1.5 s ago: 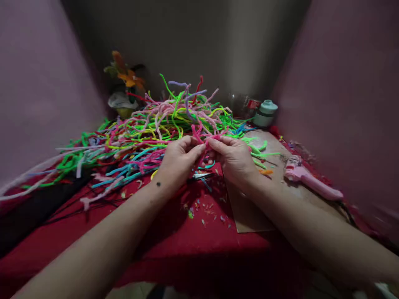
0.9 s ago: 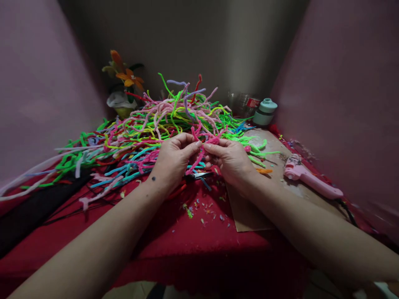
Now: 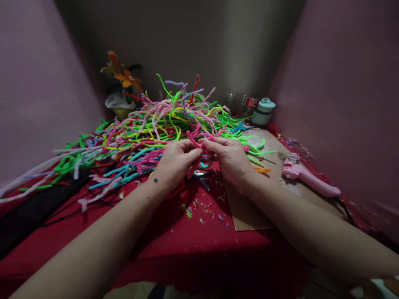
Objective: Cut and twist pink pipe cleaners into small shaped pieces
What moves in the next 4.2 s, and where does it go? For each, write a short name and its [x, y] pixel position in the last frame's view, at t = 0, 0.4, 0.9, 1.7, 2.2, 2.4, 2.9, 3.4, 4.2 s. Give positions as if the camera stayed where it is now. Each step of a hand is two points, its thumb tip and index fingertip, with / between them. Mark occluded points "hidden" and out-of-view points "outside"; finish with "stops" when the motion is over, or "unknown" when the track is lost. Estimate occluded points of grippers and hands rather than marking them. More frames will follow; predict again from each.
small twisted pink pipe cleaner piece: [204, 144] [204, 144] [206, 143] [214, 139] [216, 138] [206, 147] [203, 151] stops
left hand: [206, 150]/[206, 157] [204, 151]/[203, 158] [207, 150]/[206, 154] [214, 164]/[209, 161] [212, 154]/[209, 146] [204, 142]/[203, 142] [200, 155]/[200, 155] [200, 155]/[200, 157] [197, 155]/[197, 155]
right hand: [205, 142]/[204, 149] [204, 143]/[202, 147] [206, 139]/[205, 143] [210, 138]/[211, 143] [212, 136]/[214, 141] [203, 146]/[204, 149] [202, 153]/[205, 156] [201, 158]/[202, 162] [204, 158]/[204, 162]

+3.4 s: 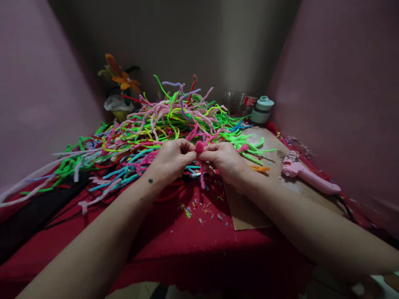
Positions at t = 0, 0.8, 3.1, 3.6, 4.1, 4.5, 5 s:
small twisted pink pipe cleaner piece: [200, 152] [199, 151] [204, 150] [202, 147] [199, 144] [200, 146] [203, 147]
right hand: [199, 158]/[200, 162] [202, 158]/[202, 162] [199, 152]/[204, 158] [196, 152]/[204, 159] [197, 153]/[198, 159] [199, 153]/[197, 160] [202, 151]/[207, 158]

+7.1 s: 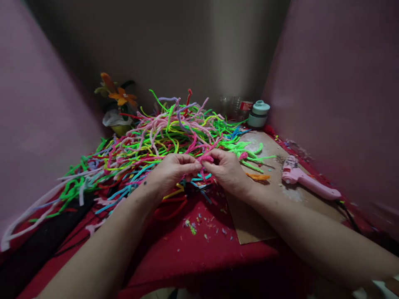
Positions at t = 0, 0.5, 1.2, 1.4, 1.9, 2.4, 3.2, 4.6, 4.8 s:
small twisted pink pipe cleaner piece: [204, 161] [208, 157] [204, 160] [208, 157] [212, 155] [232, 144] hidden hidden hidden
long pink pipe cleaner: hidden hidden hidden hidden hidden hidden hidden [205, 135] [196, 140]
long pink pipe cleaner: hidden hidden hidden hidden hidden hidden hidden [180, 154] [193, 169]
left hand: [203, 166]/[201, 171] [204, 168]/[201, 170] [203, 172]/[202, 182] [194, 173]/[196, 174] [192, 169]/[193, 171] [225, 148]/[219, 159] [188, 151]/[186, 150] [185, 154]/[182, 147] [193, 158]/[193, 136]
right hand: [204, 162]/[203, 166] [206, 163]/[214, 167] [203, 165]/[206, 168] [206, 161]/[210, 168] [207, 154]/[213, 164] [178, 215]/[203, 218] [181, 210]/[205, 212] [218, 123]/[219, 123] [219, 132]/[221, 130]

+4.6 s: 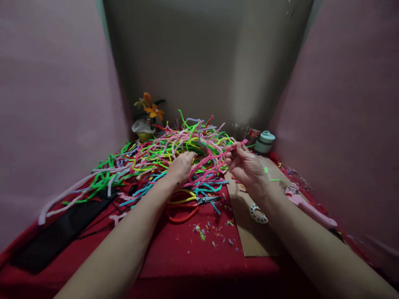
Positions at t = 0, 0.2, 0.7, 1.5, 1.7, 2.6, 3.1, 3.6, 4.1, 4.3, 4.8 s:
long pink pipe cleaner: [224, 153] [214, 155] [213, 161] [226, 168] [229, 162] [229, 166] [240, 197] [228, 175] [218, 166] [217, 166] [224, 156]
long pink pipe cleaner: [203, 164] [208, 179] [210, 202] stops
left hand: [202, 166]/[199, 159] [211, 169]/[213, 152] [205, 150]/[210, 154] [179, 142]/[181, 141] [182, 144]/[183, 142] [175, 146]/[173, 145] [164, 138]/[164, 139] [231, 174]/[226, 174] [223, 165]/[220, 172] [223, 168]/[220, 175] [211, 167]/[201, 174]
right hand: [235, 145]/[237, 145] [233, 152]/[236, 150] [222, 159]/[223, 159] [232, 156]/[230, 152] [239, 151]/[241, 149] [237, 152]/[239, 153] [251, 148]/[254, 145] unknown

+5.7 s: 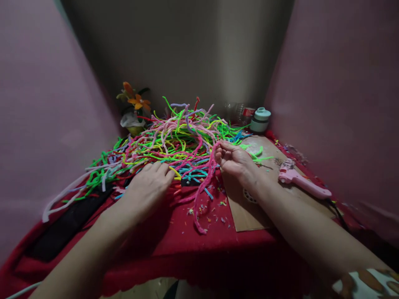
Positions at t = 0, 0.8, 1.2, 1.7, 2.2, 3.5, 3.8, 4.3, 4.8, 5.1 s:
long pink pipe cleaner: [207, 179] [205, 155] [201, 153] [199, 155] [199, 151] [154, 120] [151, 122] [187, 142] [193, 105] [203, 87]
scissors with red and yellow handles: [183, 182] [201, 153] [195, 155] [187, 159] [188, 158] [174, 122] [171, 122] [172, 137] [155, 144] [175, 135]
left hand: [165, 180]/[169, 180] [191, 169]/[189, 170] [176, 168]/[180, 170] [164, 171]/[168, 176] [172, 176]/[173, 178] [189, 131]/[180, 133] [187, 131]/[178, 132] [184, 138]/[182, 141] [167, 145]/[166, 141] [189, 152]/[189, 152]
right hand: [220, 143]/[223, 142] [220, 135]/[221, 137] [219, 136]/[219, 139] [215, 138]/[216, 142] [217, 137]/[216, 140] [209, 148]/[203, 158] [203, 161]/[196, 158] [197, 172]/[191, 170] [215, 144]/[213, 139] [219, 139]/[220, 135]

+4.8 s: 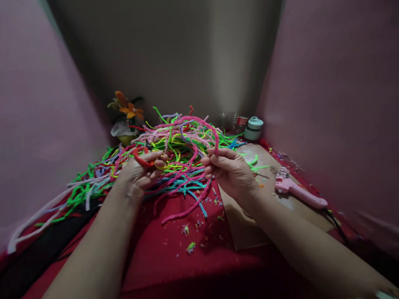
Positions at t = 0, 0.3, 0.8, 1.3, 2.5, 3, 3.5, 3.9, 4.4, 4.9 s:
long pink pipe cleaner: [189, 118] [199, 101] [223, 140] [219, 142] [217, 142] [225, 166] [225, 165] [214, 160] [209, 144] [204, 164]
scissors with red and yellow handles: [148, 156] [169, 148] [193, 161] [195, 163] [195, 165] [181, 154] [180, 158] [187, 162] [200, 167] [183, 159]
left hand: [161, 157]/[160, 152] [185, 165]/[185, 165] [194, 179]/[190, 179] [190, 179]/[188, 180] [187, 181]/[187, 180] [201, 173]/[194, 166] [203, 172]/[193, 165] [194, 173]/[190, 164] [189, 176]/[193, 165] [203, 173]/[191, 167]
right hand: [212, 158]/[210, 152] [216, 152]/[217, 148] [213, 152]/[215, 150] [214, 151]/[214, 151] [213, 152]/[214, 151] [205, 165]/[207, 159] [199, 173]/[199, 166] [200, 167]/[199, 166] [200, 167]/[201, 171] [205, 163]/[205, 167]

